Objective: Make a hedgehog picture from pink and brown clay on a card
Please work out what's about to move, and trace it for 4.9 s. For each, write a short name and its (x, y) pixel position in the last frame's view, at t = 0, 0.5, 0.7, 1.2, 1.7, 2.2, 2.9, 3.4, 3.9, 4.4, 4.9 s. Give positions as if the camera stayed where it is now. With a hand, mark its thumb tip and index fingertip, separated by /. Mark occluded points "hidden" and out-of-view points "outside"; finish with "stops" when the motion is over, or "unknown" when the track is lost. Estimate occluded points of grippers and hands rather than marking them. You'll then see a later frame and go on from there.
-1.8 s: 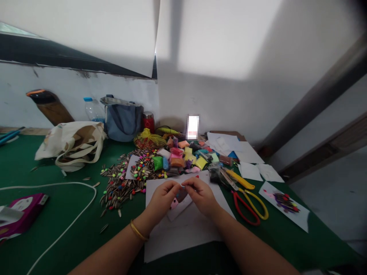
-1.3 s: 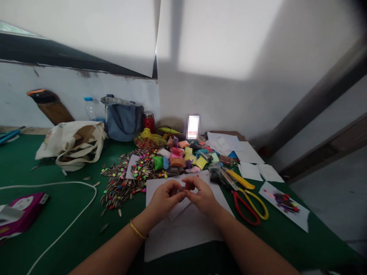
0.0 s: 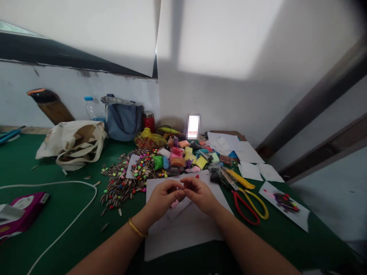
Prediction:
left hand: (185, 191)/(183, 190) (188, 197)/(180, 200) (184, 195)/(178, 197) (187, 193)/(181, 192) (185, 199)/(179, 197) (187, 196)/(184, 195) (186, 194)/(181, 192) (185, 195)/(177, 191) (181, 186)/(177, 188) (186, 193)/(184, 196) (183, 196)/(177, 193)
right hand: (183, 191)/(181, 182) (182, 197)/(180, 183) (186, 194)/(181, 183) (183, 191)/(182, 183) (185, 195)/(181, 188) (187, 194)/(186, 195) (186, 191)/(184, 198) (183, 191)/(179, 188) (187, 191)/(179, 184) (181, 194)/(182, 195) (183, 191)/(182, 191)

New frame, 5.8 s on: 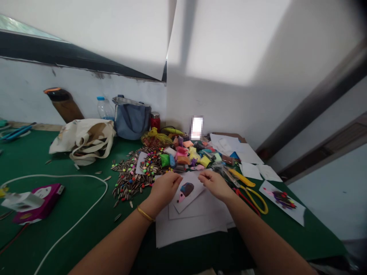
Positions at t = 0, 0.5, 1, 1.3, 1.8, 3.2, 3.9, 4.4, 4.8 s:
small brown clay piece: (199, 177) (198, 179) (196, 194) stops
left hand: (181, 179)/(180, 183) (176, 185)/(173, 186) (179, 190)/(181, 189) stops
right hand: (200, 176)/(200, 182) (198, 180)/(197, 182) (198, 195)/(198, 195) (197, 196)/(196, 195) (199, 193)/(198, 195) (201, 198)/(194, 196) (202, 197)/(195, 197) (204, 196)/(196, 194) (202, 199)/(194, 197)

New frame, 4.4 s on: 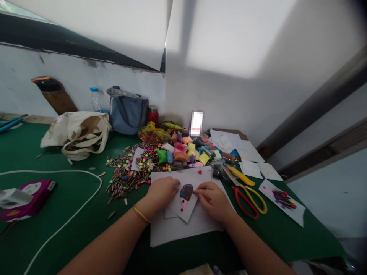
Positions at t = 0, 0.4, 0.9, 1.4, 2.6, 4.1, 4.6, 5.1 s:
small brown clay piece: hidden hidden hidden hidden (212, 179) (194, 193) stops
left hand: (177, 189)/(179, 186) (177, 189)/(179, 185) (177, 189)/(179, 186) (177, 189)/(179, 185) (183, 183)/(187, 174) (184, 185)/(185, 186) stops
right hand: (201, 195)/(193, 193) (199, 198)/(191, 195) (199, 197)/(191, 193) (200, 192)/(193, 189) (214, 178)/(213, 175) (197, 194)/(194, 194) (200, 192)/(195, 191) (199, 198)/(192, 195)

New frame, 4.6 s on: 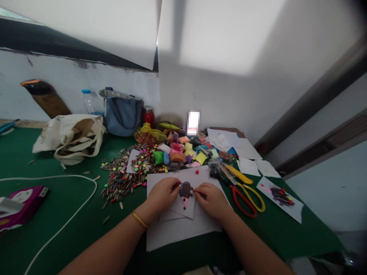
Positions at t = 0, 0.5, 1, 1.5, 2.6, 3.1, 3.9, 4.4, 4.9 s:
left hand: (181, 186)/(182, 187) (180, 187)/(181, 188) (180, 187)/(182, 188) (180, 187)/(182, 187) (180, 188)/(182, 187) (180, 187)/(181, 187) (180, 188)/(181, 188) (188, 195)/(193, 190) (180, 196)/(180, 198)
right hand: (197, 193)/(192, 192) (196, 199)/(189, 196) (197, 198)/(189, 194) (197, 197)/(190, 192) (197, 201)/(190, 198) (199, 197)/(192, 190) (198, 183)/(194, 181) (197, 193)/(192, 193) (199, 215)/(181, 200)

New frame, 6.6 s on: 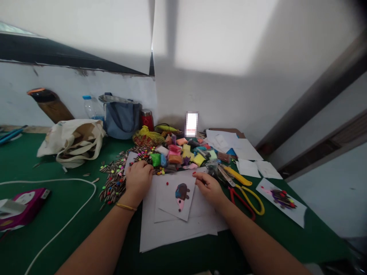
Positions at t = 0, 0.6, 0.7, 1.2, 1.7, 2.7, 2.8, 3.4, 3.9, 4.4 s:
dark sunflower seed: hidden hidden (183, 187) (189, 183) stops
striped sunflower seed: hidden hidden hidden (173, 180) (172, 178) (172, 175) (171, 173) (155, 165) (161, 172) hidden
left hand: (153, 169)/(153, 170) (177, 186)/(177, 187) (181, 191)/(182, 192) (174, 181)/(175, 183) (181, 188)/(182, 189) (169, 174)/(170, 177) (169, 173)/(170, 175) (153, 166)/(149, 173) (160, 170)/(157, 171) (170, 184)/(174, 181)
right hand: (197, 181)/(193, 176) (190, 188)/(182, 181) (186, 192)/(180, 185) (192, 182)/(190, 183) (190, 184)/(188, 186) (190, 182)/(187, 183) (190, 182)/(188, 183) (191, 183)/(189, 183) (191, 183)/(190, 183) (192, 185)/(187, 182)

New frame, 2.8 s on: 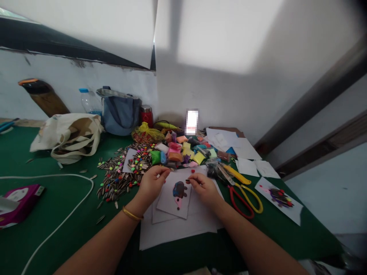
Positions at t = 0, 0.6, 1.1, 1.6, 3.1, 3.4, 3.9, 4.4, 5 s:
dark sunflower seed: (188, 182) (189, 182) (189, 181) (190, 181) (188, 187) (188, 188) (188, 190) (188, 191) (188, 194)
striped sunflower seed: (171, 170) (155, 163) (161, 169) hidden hidden hidden hidden hidden hidden
left hand: (169, 171)/(170, 173) (153, 163)/(149, 171) (160, 167)/(157, 168) (170, 182)/(174, 179) (172, 204)/(177, 176) (172, 204)/(177, 177) unknown
right hand: (191, 180)/(188, 181) (192, 181)/(189, 181) (192, 181)/(191, 181) (193, 183)/(187, 180) (191, 187)/(187, 187) (192, 187)/(189, 187) (191, 191)/(188, 192) (191, 192)/(189, 193) (192, 195)/(189, 195)

